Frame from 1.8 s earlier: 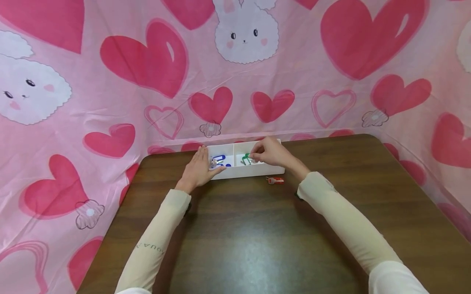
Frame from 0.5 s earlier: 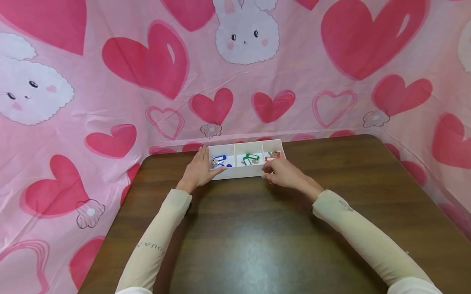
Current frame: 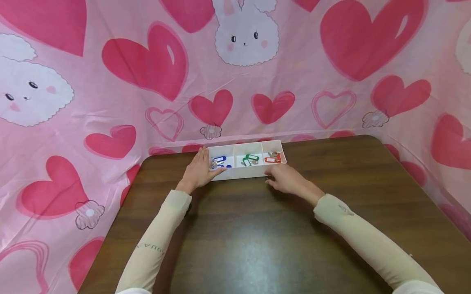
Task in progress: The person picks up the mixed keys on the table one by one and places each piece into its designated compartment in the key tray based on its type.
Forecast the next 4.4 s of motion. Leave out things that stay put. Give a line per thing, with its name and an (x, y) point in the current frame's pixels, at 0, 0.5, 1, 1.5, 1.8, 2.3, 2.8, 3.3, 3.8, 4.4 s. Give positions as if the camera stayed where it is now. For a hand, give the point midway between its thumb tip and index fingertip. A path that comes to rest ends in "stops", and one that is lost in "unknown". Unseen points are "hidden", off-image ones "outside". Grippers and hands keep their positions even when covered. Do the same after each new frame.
right hand: (266, 182) (269, 186) (271, 185) (270, 184) (270, 184) (267, 184) (267, 183) (269, 179) (269, 175) (270, 172)

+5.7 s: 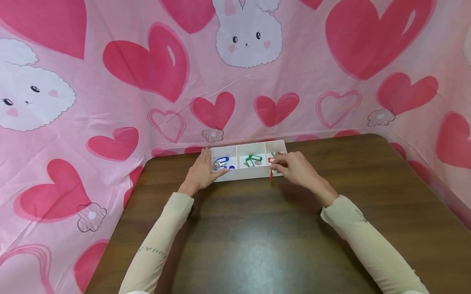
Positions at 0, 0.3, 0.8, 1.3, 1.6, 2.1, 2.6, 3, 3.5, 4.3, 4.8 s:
key with red tag: (272, 172) (272, 171) (273, 165) (276, 161) (276, 158) (277, 154) stops
right hand: (272, 169) (272, 165) (275, 160) (277, 155) (278, 150) (278, 147) (279, 144) stops

